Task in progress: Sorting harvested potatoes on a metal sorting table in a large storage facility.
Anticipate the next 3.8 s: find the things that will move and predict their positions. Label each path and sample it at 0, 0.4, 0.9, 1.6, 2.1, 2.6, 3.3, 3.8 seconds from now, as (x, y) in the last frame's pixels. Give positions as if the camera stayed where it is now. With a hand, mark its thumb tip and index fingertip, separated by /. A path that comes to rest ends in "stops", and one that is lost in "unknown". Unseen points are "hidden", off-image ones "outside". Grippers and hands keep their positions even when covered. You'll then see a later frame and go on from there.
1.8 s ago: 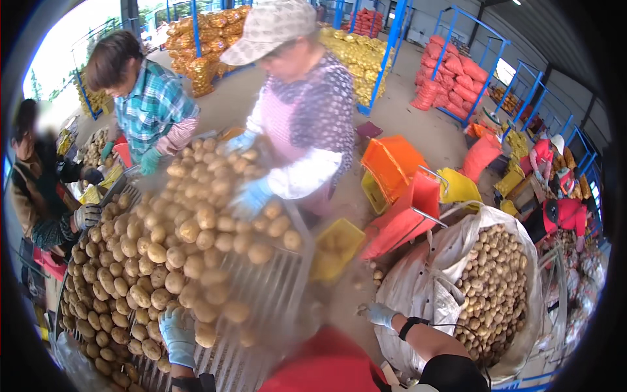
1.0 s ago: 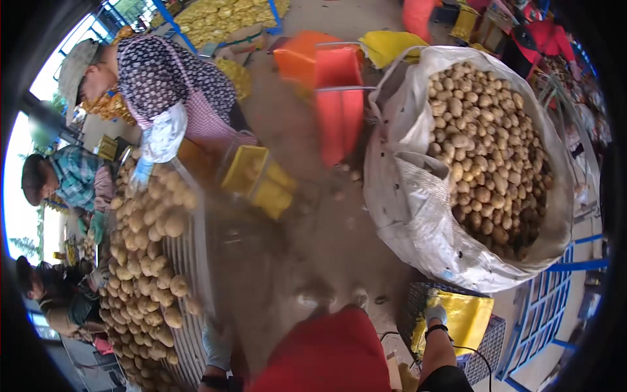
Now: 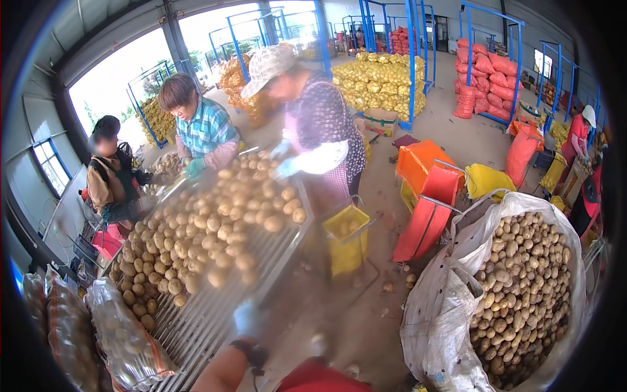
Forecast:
yellow mesh bag: (419, 388) (423, 390) (429, 327) (357, 313) (355, 289) (340, 261) (361, 227) (344, 225)
left hand: (267, 314)/(253, 300) (268, 314)/(255, 302) (293, 316)/(283, 299) (338, 304)/(343, 299) (332, 278)/(335, 272) (308, 265)/(310, 256) (357, 231)/(353, 229) (334, 211)/(332, 213)
right hand: (451, 383)/(454, 384) outside (368, 351)/(370, 346) (376, 317)/(383, 312) (381, 284)/(384, 284) (367, 241)/(360, 238) (375, 217)/(372, 219) (357, 217)/(356, 217)

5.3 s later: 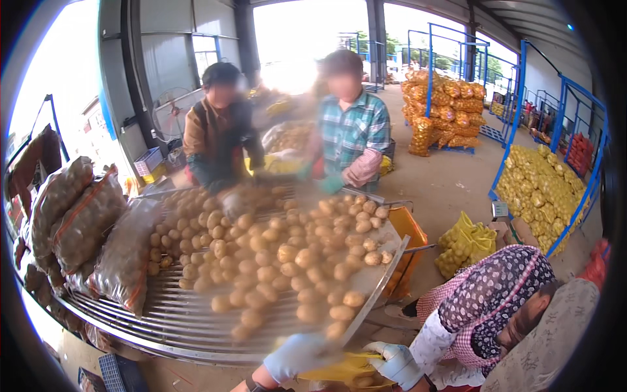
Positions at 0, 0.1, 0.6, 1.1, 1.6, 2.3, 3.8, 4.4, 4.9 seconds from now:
yellow mesh bag: (338, 370) (339, 364) (349, 364) (336, 362) (332, 370) (365, 363) (375, 348) (373, 349) (361, 364)
left hand: (334, 358)/(338, 347) (332, 359)/(338, 347) (323, 350)/(325, 347) (314, 347)/(316, 338) (311, 353)/(314, 348) (340, 359)/(343, 355) (350, 354)/(342, 342) (348, 363)/(360, 351) (335, 387)/(343, 373)
right hand: (364, 358)/(362, 348) (362, 356)/(359, 344) (380, 357)/(376, 348) (363, 363)/(359, 354) (363, 367)/(360, 358) (382, 366)/(382, 359) (401, 360)/(404, 353) (378, 380)/(383, 378) outside/(384, 381)

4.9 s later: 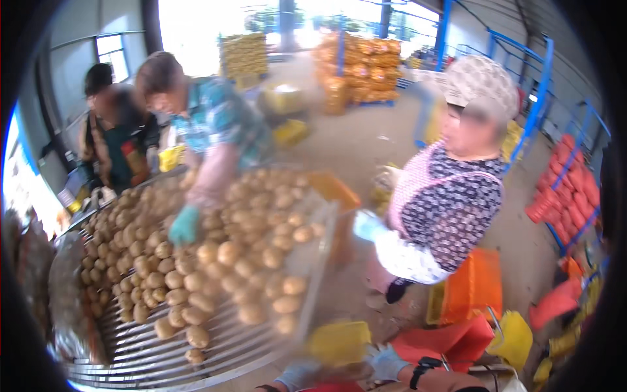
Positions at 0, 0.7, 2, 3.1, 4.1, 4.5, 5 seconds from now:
left hand: (319, 377)/(323, 362) (327, 373)/(329, 362) (149, 321)/(140, 311) (148, 304)/(164, 300) (129, 289)/(127, 282) (147, 279)/(141, 266) (167, 290)/(164, 272)
right hand: (368, 374)/(368, 359) (381, 364)/(382, 350) (325, 353)/(325, 342) (143, 316)/(142, 297) (193, 321)/(186, 295) (216, 332)/(204, 313) (202, 303)/(203, 299)

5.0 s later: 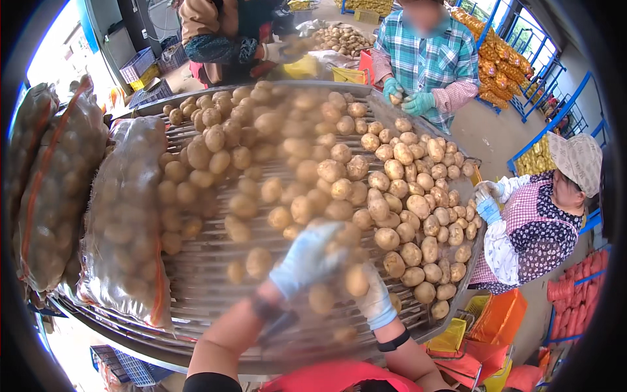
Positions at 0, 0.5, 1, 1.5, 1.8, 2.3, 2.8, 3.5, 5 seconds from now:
handful of large potatoes: (357, 281) (357, 305) (374, 292) (353, 278) (363, 288) (358, 293) (360, 293) (367, 297) (421, 353)
left hand: (340, 249)/(336, 221) (344, 242)/(338, 215) (321, 190)/(329, 168) (328, 243)/(333, 224) (219, 193)/(214, 181) (238, 212)/(226, 199) (367, 316)/(378, 293) (226, 173)/(210, 167) (422, 350)/(423, 339)
right hand: (368, 267)/(356, 257) (364, 284)/(351, 276) (386, 284)/(371, 280) (378, 263)/(356, 254) (396, 269)/(360, 271) (391, 277)/(356, 281) (385, 273)/(355, 270) (399, 280)/(373, 277) (421, 347)/(427, 335)

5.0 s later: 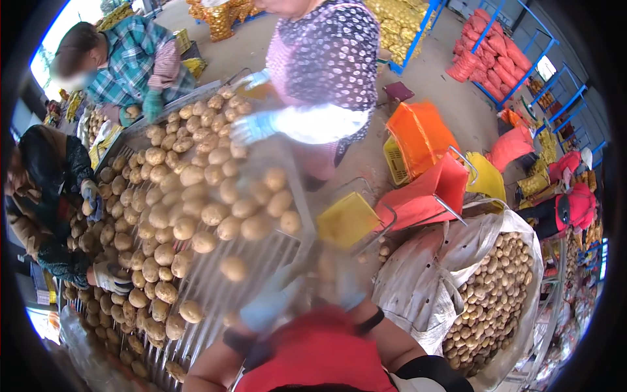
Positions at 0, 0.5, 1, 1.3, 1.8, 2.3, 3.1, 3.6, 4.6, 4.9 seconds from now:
large potato: hidden hidden hidden hidden hidden hidden (162, 305) (175, 293) (206, 309) (199, 312)
large round potato: hidden hidden hidden hidden (163, 325) (163, 325) (163, 325) (163, 325) (131, 309) (173, 291)
left hand: (306, 280)/(308, 265) (161, 336)/(151, 334) (158, 353)/(144, 353) (147, 367)/(148, 353) (180, 336)/(193, 325) (186, 331)/(171, 325) (147, 309)/(158, 290) (182, 310)/(194, 296) (119, 316)/(125, 296) (165, 301)/(158, 285)
right hand: (323, 268)/(322, 251) (298, 214)/(298, 202) (198, 335)/(186, 337) (212, 270)/(201, 261) (178, 325)/(171, 307) (220, 267)/(215, 252) (179, 316)/(159, 289) (178, 305)/(168, 279) (191, 296)/(189, 296) (184, 309)/(175, 275)

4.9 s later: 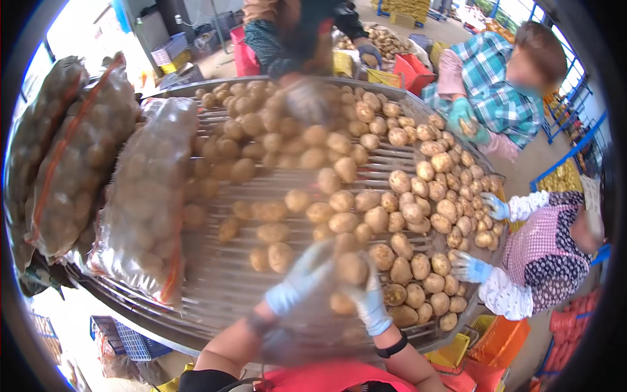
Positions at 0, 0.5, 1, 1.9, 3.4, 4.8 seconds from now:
large potato: (343, 302) (342, 311) (379, 325) (379, 339) (347, 340) hidden
large round potato: (351, 269) (343, 278) (383, 294) (384, 310) (357, 307) hidden
left hand: (336, 267)/(331, 239) (332, 295)/(331, 261) (204, 161)/(190, 149) (240, 163)/(234, 153) (282, 261)/(316, 251) (215, 245)/(206, 233)
right hand: (336, 287)/(356, 252) (329, 299)/(348, 260) (386, 301)/(385, 289) (385, 317)/(382, 302) (358, 323)/(347, 304) (430, 333)/(432, 328)

